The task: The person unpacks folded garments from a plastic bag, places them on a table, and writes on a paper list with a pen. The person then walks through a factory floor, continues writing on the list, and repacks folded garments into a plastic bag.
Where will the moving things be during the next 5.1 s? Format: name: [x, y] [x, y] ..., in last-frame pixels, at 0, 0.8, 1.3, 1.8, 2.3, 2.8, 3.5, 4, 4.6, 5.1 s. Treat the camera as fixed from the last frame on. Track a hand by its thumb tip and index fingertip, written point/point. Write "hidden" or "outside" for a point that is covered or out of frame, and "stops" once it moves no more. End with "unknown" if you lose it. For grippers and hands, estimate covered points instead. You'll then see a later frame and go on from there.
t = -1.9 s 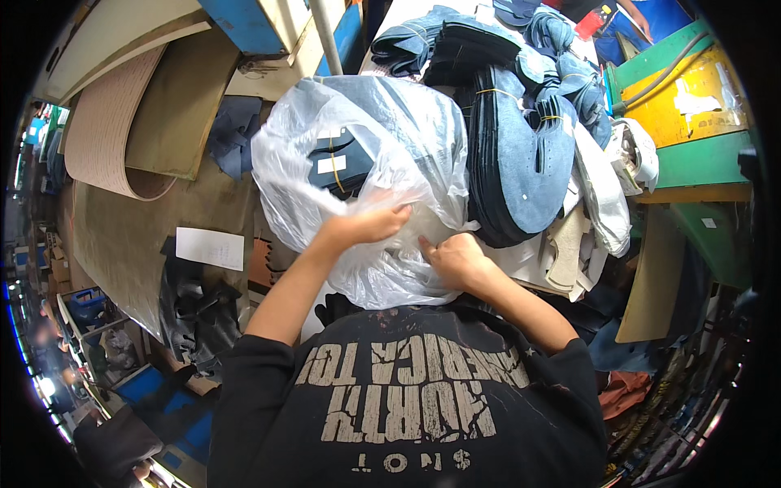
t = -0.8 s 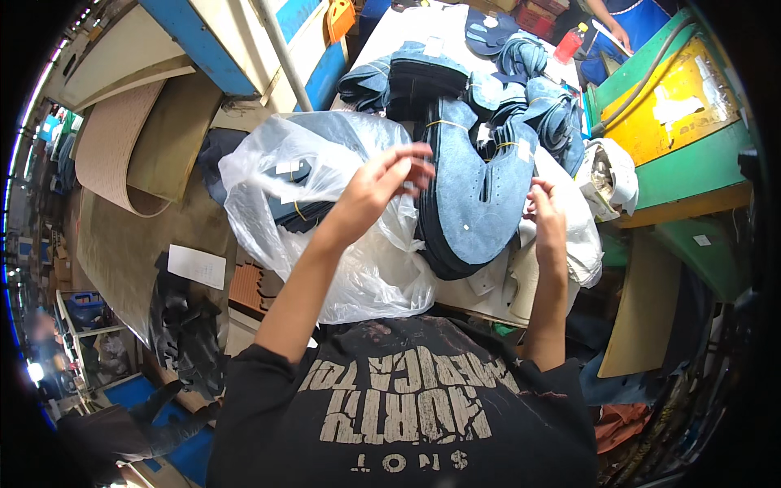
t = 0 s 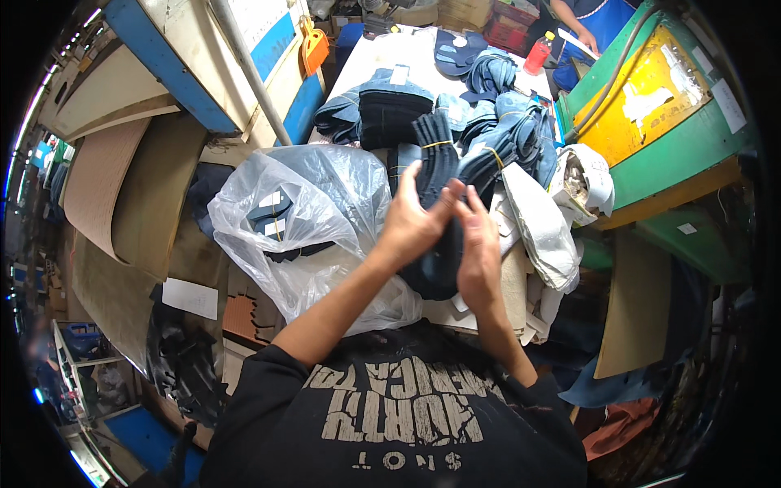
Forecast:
translucent white plastic bag: [317, 232] [317, 232] [317, 232] [340, 215] [305, 203] [318, 207] [317, 212] [309, 219] [311, 224] [304, 229]
banded bundle of blue shoe uppers: [449, 201] [417, 224] [289, 246] [262, 268] [347, 273] [342, 278] [351, 279] [332, 283] stops
left hand: [456, 192]/[413, 167] [397, 207]/[395, 190] [260, 241]/[307, 213] [249, 225]/[285, 213] [316, 296]/[329, 230] [327, 302]/[338, 244] [331, 308]/[325, 259] [323, 279]/[314, 245] [319, 291]/[315, 281] [320, 286]/[308, 271]
right hand: [467, 221]/[460, 195] [442, 228]/[456, 208] [417, 257]/[414, 246] [387, 289]/[394, 281] [401, 265]/[391, 249] [412, 238]/[410, 209] [401, 221]/[392, 220] [392, 259]/[388, 244] [391, 285]/[369, 261] [386, 336]/[396, 328]

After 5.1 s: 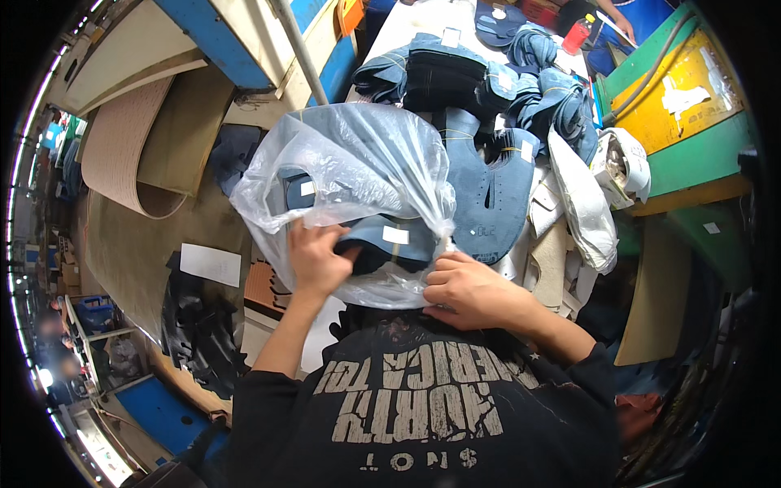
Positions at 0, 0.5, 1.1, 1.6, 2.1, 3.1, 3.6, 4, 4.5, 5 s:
translucent white plastic bag: [348, 189] [346, 196] [346, 196] [346, 196] [346, 196] [347, 211] [340, 214] [332, 218] [349, 211] [339, 220]
banded bundle of blue shoe uppers: [372, 244] [358, 261] [353, 261] [348, 259] [352, 256] [356, 251] stops
left hand: [358, 252]/[347, 235] [329, 261]/[299, 229] [336, 251]/[304, 224] [318, 243]/[316, 248] [313, 243]/[318, 250] [321, 359]/[326, 348] [297, 370]/[305, 357] [283, 349]/[302, 327] [342, 294]/[350, 279] [316, 372]/[346, 352]
right hand: [430, 306]/[441, 298] [415, 279]/[432, 279] [371, 266]/[391, 229] [368, 262]/[385, 222] [371, 254]/[387, 234] [402, 224]/[382, 183] [399, 288]/[438, 271] [469, 205]/[461, 209] [450, 172]/[485, 135] [490, 151]/[511, 117]

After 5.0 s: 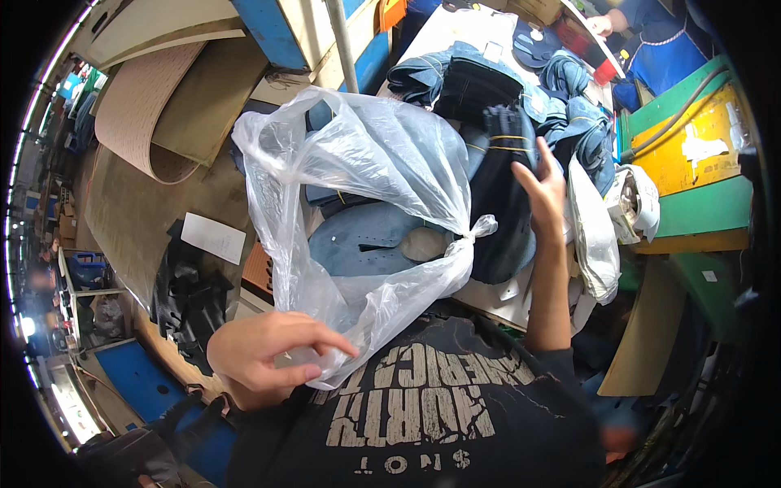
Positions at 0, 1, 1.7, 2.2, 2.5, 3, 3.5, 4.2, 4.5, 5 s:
translucent white plastic bag: [360, 213] [364, 150] [364, 150] [364, 150] [364, 150] [364, 150] [364, 150] [318, 243] [362, 214] [364, 225]
banded bundle of blue shoe uppers: [503, 201] [511, 213] [366, 187] [368, 216] [362, 224] [343, 192] [459, 179] [391, 182] [364, 233] [369, 250]
left hand: [318, 364]/[352, 347] [473, 270]/[471, 196] [244, 221]/[286, 165] [304, 234]/[350, 204] [306, 237]/[342, 208] [337, 220]/[298, 173] [323, 268]/[335, 243] [297, 379]/[313, 381] [318, 361]/[329, 361] [298, 384]/[314, 386]
right hand: [514, 169]/[538, 139] [647, 164]/[660, 142] [553, 147]/[564, 126] [396, 199]/[407, 155] [381, 223]/[394, 181] [366, 250]/[416, 159] [473, 195]/[465, 163] [399, 228]/[427, 139] [413, 270]/[393, 185] [388, 247]/[406, 201]

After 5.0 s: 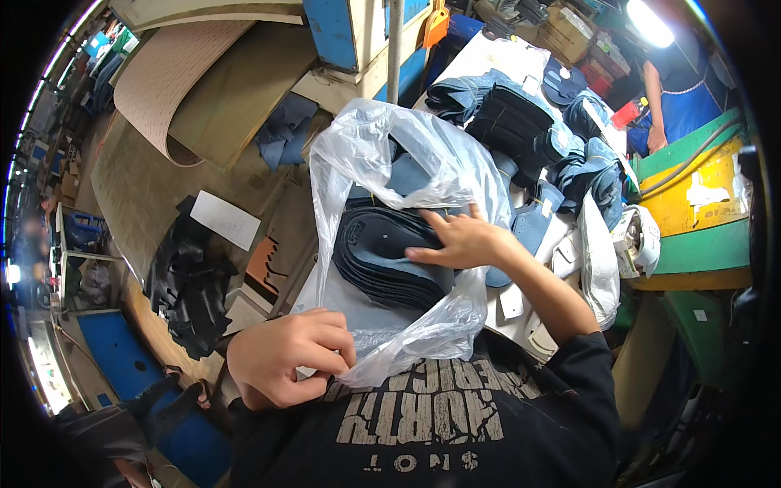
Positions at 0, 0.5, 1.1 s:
translucent white plastic bag: [403, 226] [417, 213] [417, 213]
banded bundle of blue shoe uppers: [393, 254] [419, 263] [420, 253]
left hand: [318, 374]/[336, 378] [410, 279]/[423, 265] [434, 285]/[439, 262]
right hand: [413, 252]/[431, 212] [462, 261]/[441, 212] [471, 270]/[462, 257]

